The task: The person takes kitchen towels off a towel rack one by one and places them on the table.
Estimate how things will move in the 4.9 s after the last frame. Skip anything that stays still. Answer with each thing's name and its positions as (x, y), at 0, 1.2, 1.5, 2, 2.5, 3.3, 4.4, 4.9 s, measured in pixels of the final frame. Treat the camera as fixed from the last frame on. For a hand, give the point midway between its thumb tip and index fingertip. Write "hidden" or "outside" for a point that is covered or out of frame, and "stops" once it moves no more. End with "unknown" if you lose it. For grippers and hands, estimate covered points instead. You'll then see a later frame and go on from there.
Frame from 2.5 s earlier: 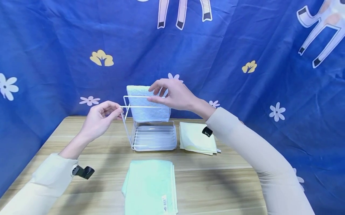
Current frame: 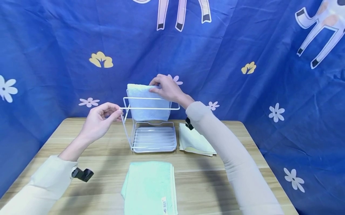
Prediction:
light blue towel: (149, 103) (154, 94) (156, 89) (160, 84) (165, 78) (178, 74) (202, 83) (212, 96)
right hand: (139, 88) (148, 79) (152, 73) (159, 68) (168, 65) (185, 60) (208, 63) (218, 77)

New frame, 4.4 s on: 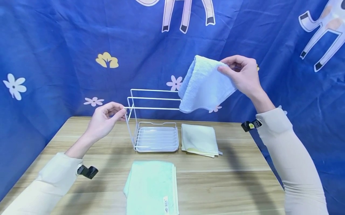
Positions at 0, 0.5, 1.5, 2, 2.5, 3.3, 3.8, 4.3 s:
light blue towel: (205, 84) (215, 97) (215, 139) (212, 150) (211, 162) (216, 186) (216, 191) (209, 186)
right hand: (211, 65) (221, 78) (218, 125) (211, 136) (208, 150) (212, 172) (210, 176) (200, 165)

